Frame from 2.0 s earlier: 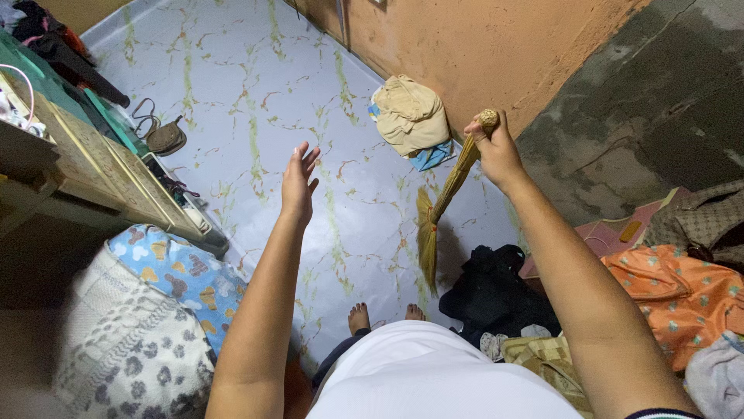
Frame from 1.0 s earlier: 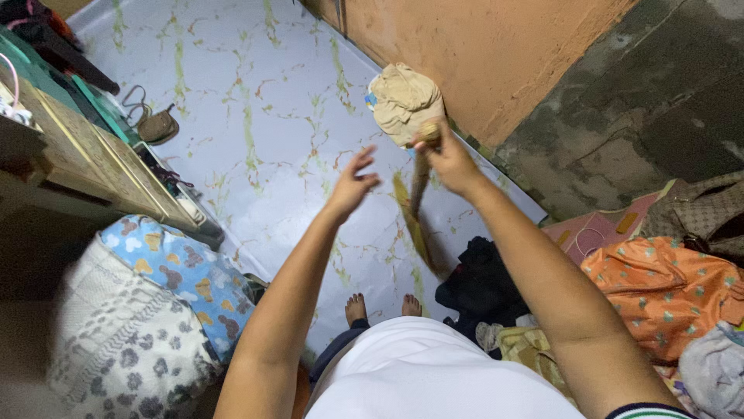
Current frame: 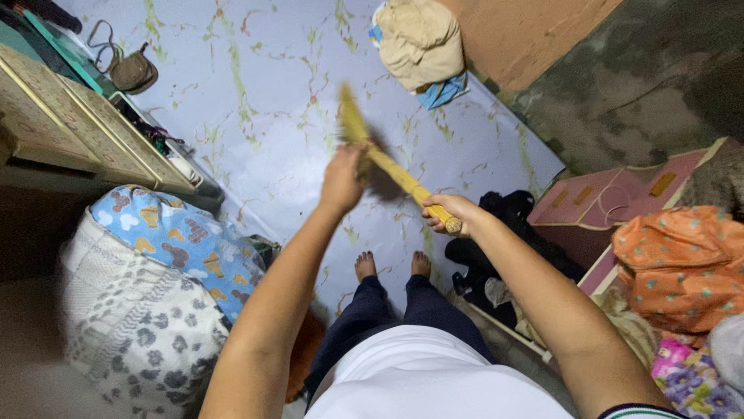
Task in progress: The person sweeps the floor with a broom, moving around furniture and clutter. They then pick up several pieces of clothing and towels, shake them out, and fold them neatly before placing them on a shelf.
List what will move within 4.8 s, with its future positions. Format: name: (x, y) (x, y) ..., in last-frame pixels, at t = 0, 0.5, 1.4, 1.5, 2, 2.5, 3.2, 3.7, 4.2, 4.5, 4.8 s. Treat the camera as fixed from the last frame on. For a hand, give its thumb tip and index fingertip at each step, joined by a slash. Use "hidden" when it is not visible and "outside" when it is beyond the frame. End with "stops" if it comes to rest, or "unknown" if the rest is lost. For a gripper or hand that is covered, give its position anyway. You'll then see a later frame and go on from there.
yellow grass broom: (381, 161) (460, 176) (460, 122) (480, 139) (391, 175) (512, 124) (456, 116) (533, 124) (425, 121) (446, 83) (456, 118)
left hand: (364, 178)/(365, 145) (318, 171)/(296, 139) (316, 163)/(299, 134) (322, 165)/(306, 136) (347, 167)/(336, 139) (398, 125)/(387, 93) (404, 115)/(384, 89) (403, 116)/(382, 91) (394, 128)/(371, 105) (373, 129)/(345, 106) (363, 138)/(333, 120)
right hand: (425, 202)/(426, 205) (438, 194)/(445, 197) (478, 190)/(480, 188) (477, 195)/(480, 197) (411, 200)/(409, 206) (528, 168)/(525, 175) (494, 139)/(489, 151) (520, 144)/(522, 148) (465, 142)/(462, 148) (483, 117)/(483, 119) (451, 141)/(455, 143)

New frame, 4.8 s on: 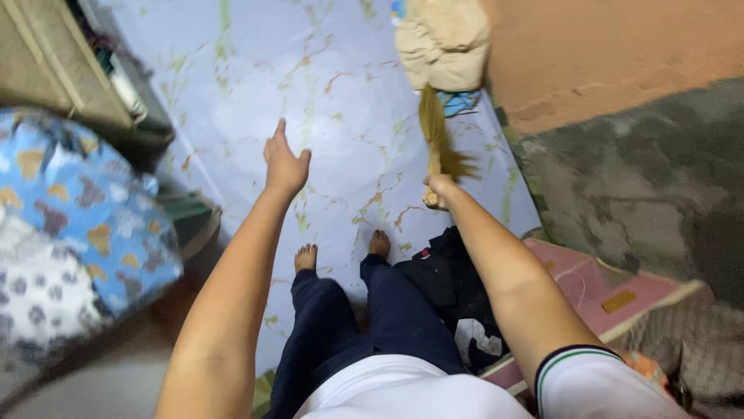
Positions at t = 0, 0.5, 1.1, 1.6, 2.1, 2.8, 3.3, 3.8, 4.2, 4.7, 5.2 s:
yellow grass broom: (435, 154) (261, 146) (290, 216) (245, 244) (271, 229) (242, 261) (225, 107) (169, 157) (214, 89) (172, 142) (163, 95)
left hand: (309, 153)/(279, 121) (239, 205)/(219, 188) (249, 267)/(237, 257) (242, 277)/(229, 267) (232, 303)/(219, 290) (220, 267)/(208, 255) (199, 221)/(186, 210) (189, 192)/(171, 185) (195, 186)/(178, 179) (184, 175)/(164, 168) (146, 173)/(128, 165)
right hand: (421, 178)/(425, 180) (334, 190)/(334, 184) (330, 221)/(336, 224) (291, 273)/(299, 266) (316, 246)/(319, 248) (276, 249)/(280, 257) (260, 139)/(264, 142) (220, 155)/(227, 161) (247, 101)/(253, 106) (216, 128)/(224, 134) (215, 112)/(219, 99)

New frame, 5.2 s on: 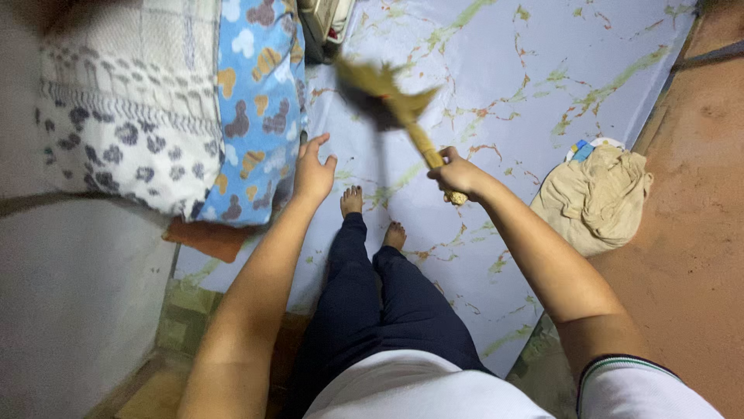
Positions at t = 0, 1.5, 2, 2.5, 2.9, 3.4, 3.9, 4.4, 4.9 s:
yellow grass broom: (403, 114) (359, 93) (330, 111) (457, 63) (396, 78) (535, 24) (447, 71) outside (445, 71)
left hand: (333, 158)/(325, 136) (307, 129)/(300, 103) (322, 120)/(321, 95) (338, 89)/(337, 60) (390, 52)/(388, 21) (418, 20)/outside outside outside outside
right hand: (429, 171)/(436, 156) (361, 135)/(364, 140) (356, 134)/(352, 141) (439, 131)/(451, 125) (442, 138)/(437, 139) (509, 97)/(515, 91) (489, 108)/(480, 115) (551, 72)/(563, 64) (484, 104)/(475, 113)

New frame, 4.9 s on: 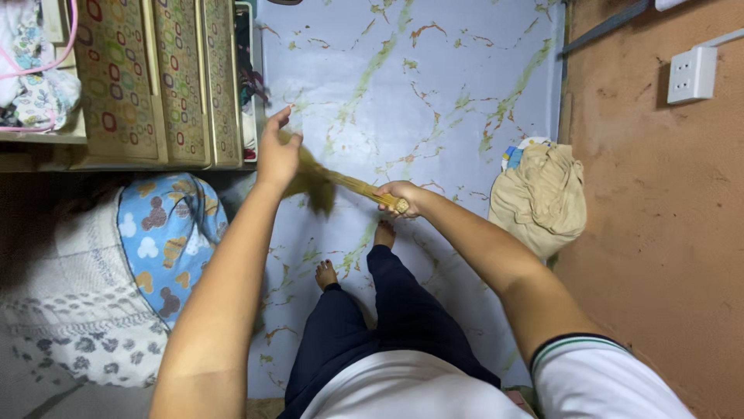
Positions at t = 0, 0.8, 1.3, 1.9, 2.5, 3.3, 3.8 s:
yellow grass broom: (335, 177) (333, 157) (456, 73) (440, 117) (506, 139) (514, 120) (516, 16)
left hand: (299, 136)/(288, 109) (323, 136)/(315, 116) (339, 131)/(331, 112) (387, 99)/(385, 79) (429, 53)/(433, 34) (443, 5)/outside outside
right hand: (378, 192)/(377, 198) (375, 185)/(373, 185) (442, 138)/(461, 124) (451, 165)/(460, 157) (463, 153)/(464, 157) (464, 128)/(469, 133) (498, 114)/(494, 112)

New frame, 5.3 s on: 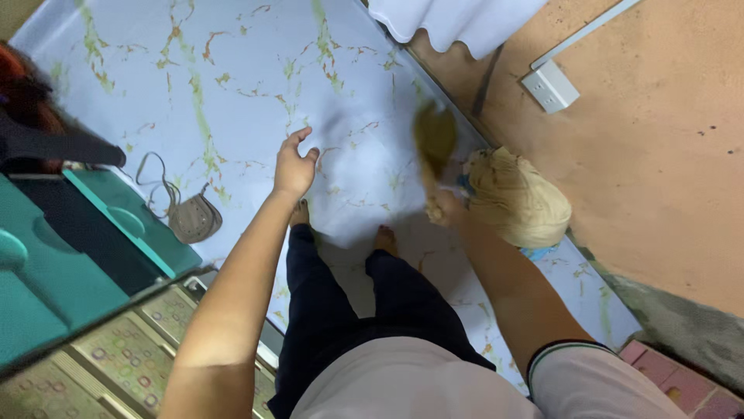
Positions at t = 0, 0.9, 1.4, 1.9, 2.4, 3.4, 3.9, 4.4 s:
yellow grass broom: (431, 163) (368, 126) (357, 71) (227, 66) (288, 57) (247, 155) (177, 115) (195, 138)
left hand: (315, 150)/(308, 130) (232, 109)/(227, 88) (186, 93)/(178, 73) (146, 93)/(135, 77) (177, 115)/(157, 106) (213, 206)/(190, 212) (178, 213)/(160, 219) (167, 201)/(149, 209)
right hand: (428, 188)/(425, 191) (367, 163)/(370, 163) (357, 141)/(367, 135) (279, 98)/(279, 107) (316, 115)/(320, 109) (278, 125)/(284, 129) (234, 104)/(238, 101) (212, 109)/(221, 111)

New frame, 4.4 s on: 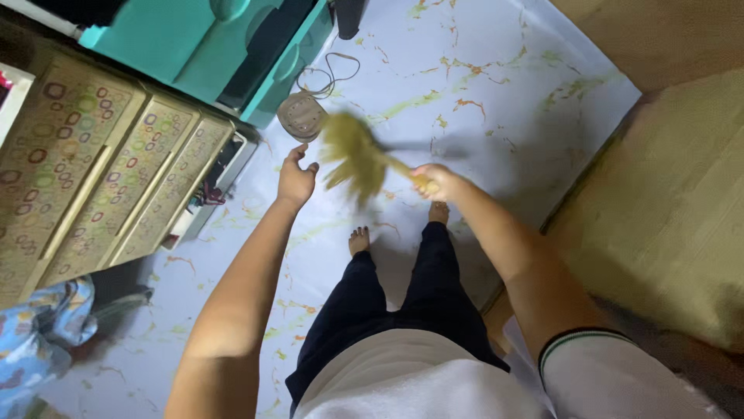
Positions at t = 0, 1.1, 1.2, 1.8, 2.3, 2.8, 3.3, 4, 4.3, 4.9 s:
yellow grass broom: (379, 158) (515, 55) (527, 46) (533, 27) (575, 33) (610, 116) (647, 69) (661, 80) (614, 54) (597, 53)
left hand: (315, 165)/(303, 146) (402, 123)/(385, 102) (411, 115)/(395, 92) (431, 98)/(416, 75) (514, 85)/(506, 57) (529, 105)/(528, 75) (574, 103)/(576, 74) (585, 87)/(588, 62) (578, 83)/(581, 58) (512, 82)/(506, 62)
right hand: (409, 172)/(409, 177) (504, 82)/(506, 84) (506, 73)/(507, 75) (541, 63)/(537, 70) (569, 55)/(563, 61) (604, 142)/(597, 148) (631, 114)/(621, 119) (624, 125)/(618, 130) (611, 112)/(602, 113) (558, 86)/(558, 90)

